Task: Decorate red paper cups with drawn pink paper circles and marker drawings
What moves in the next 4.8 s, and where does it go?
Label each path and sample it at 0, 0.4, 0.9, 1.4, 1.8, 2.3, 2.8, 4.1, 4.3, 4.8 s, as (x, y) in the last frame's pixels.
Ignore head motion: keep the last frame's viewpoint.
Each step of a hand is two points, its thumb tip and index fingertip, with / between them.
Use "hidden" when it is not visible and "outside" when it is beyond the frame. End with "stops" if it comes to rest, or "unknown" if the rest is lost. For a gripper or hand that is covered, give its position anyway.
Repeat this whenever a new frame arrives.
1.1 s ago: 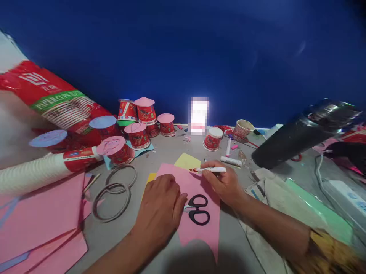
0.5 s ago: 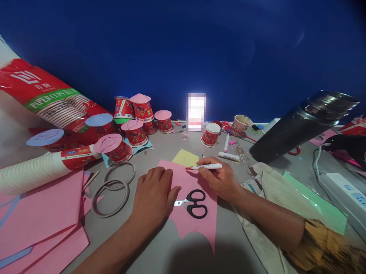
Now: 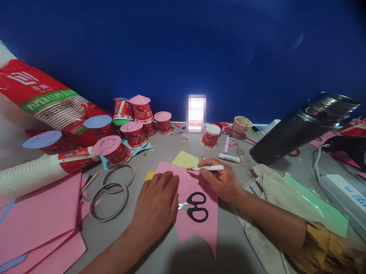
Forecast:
white marker with red tip: (206, 168) (208, 167) (202, 171) (204, 169) (207, 166) (207, 166) (205, 168) (201, 162) (199, 163) (195, 168)
pink paper circle: (181, 178) (181, 178) (179, 185) (183, 187) (183, 184) (185, 165) (187, 169) (184, 165) stops
left hand: (173, 192)/(179, 182) (172, 185)/(171, 181) (164, 188)/(171, 170) (178, 190)/(176, 174) (179, 193)/(179, 188) (178, 171)/(178, 161) (179, 179)/(181, 168) (192, 188)/(188, 173) (193, 189)/(188, 173) (192, 197)/(189, 175)
right hand: (201, 169)/(198, 169) (202, 167)/(198, 165) (195, 175)/(190, 171) (199, 170)/(192, 167) (201, 169)/(195, 164) (201, 167)/(195, 162) (199, 168)/(193, 164) (198, 161)/(198, 159) (198, 165)/(196, 163) (191, 170)/(188, 166)

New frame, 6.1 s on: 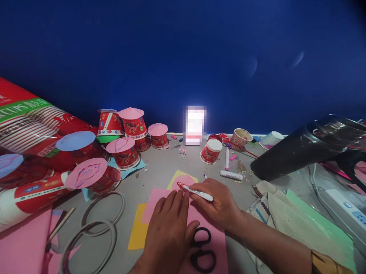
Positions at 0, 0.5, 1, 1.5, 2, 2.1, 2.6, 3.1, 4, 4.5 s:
white marker with red tip: (196, 192) (196, 192) (196, 192) (196, 192) (199, 188) (200, 188) (196, 192) (200, 191) (203, 192) (195, 195)
right hand: (190, 195)/(186, 191) (191, 196)/(187, 190) (191, 196)/(187, 190) (191, 195)/(187, 189) (194, 191)/(192, 185) (195, 190)/(193, 185) (191, 194)/(187, 188) (194, 193)/(193, 189) (198, 193)/(197, 190) (189, 197)/(188, 192)

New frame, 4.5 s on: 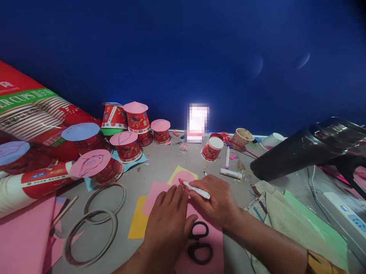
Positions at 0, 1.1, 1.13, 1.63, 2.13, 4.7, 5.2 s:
white marker with red tip: (195, 190) (195, 184) (196, 184) (226, 165) (260, 121) (231, 127) (242, 113)
right hand: (189, 191)/(188, 187) (189, 187)/(189, 182) (190, 187)/(190, 181) (222, 163)/(220, 163) (256, 120)/(254, 124) (229, 128)/(225, 130) (248, 109)/(238, 114)

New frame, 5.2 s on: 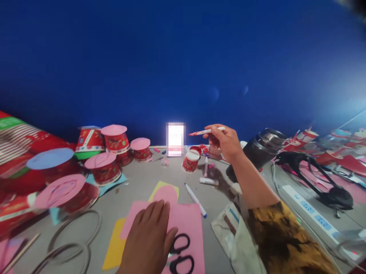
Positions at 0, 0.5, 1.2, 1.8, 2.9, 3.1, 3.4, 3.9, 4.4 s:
white marker with red tip: (207, 131) (179, 191) (173, 198) (177, 197) (175, 196) (173, 197) (179, 194) (179, 192) (182, 193)
right hand: (210, 128)/(205, 131) (176, 192)/(175, 193) (167, 201)/(167, 200) (172, 199)/(171, 198) (170, 200)/(169, 198) (169, 200)/(168, 198) (174, 196)/(175, 195) (174, 193)/(175, 194) (177, 193)/(178, 195)

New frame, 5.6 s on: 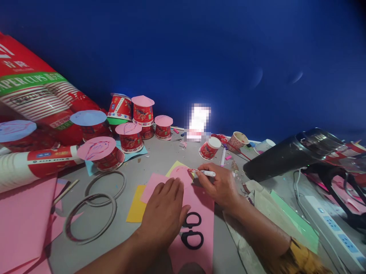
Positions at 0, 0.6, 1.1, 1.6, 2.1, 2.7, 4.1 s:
white marker with red tip: (202, 172) (205, 171) (199, 171) (203, 172) (204, 171) (202, 171) (194, 173)
right hand: (198, 171)/(197, 174) (202, 170)/(200, 173) (196, 169)/(195, 172) (200, 170)/(199, 173) (200, 169)/(200, 172) (200, 169)/(200, 173) (189, 173)/(189, 175)

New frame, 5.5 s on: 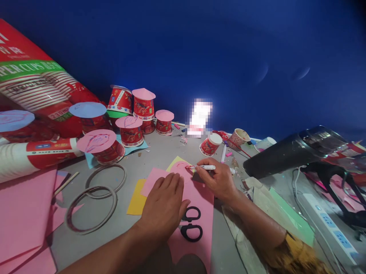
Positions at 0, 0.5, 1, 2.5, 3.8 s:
white marker with red tip: (201, 167) (200, 168) (201, 168) (204, 167) (208, 163)
right hand: (198, 166)/(197, 169) (196, 167)/(196, 169) (197, 167)/(197, 169) (201, 165)/(201, 168) (204, 161)/(203, 164)

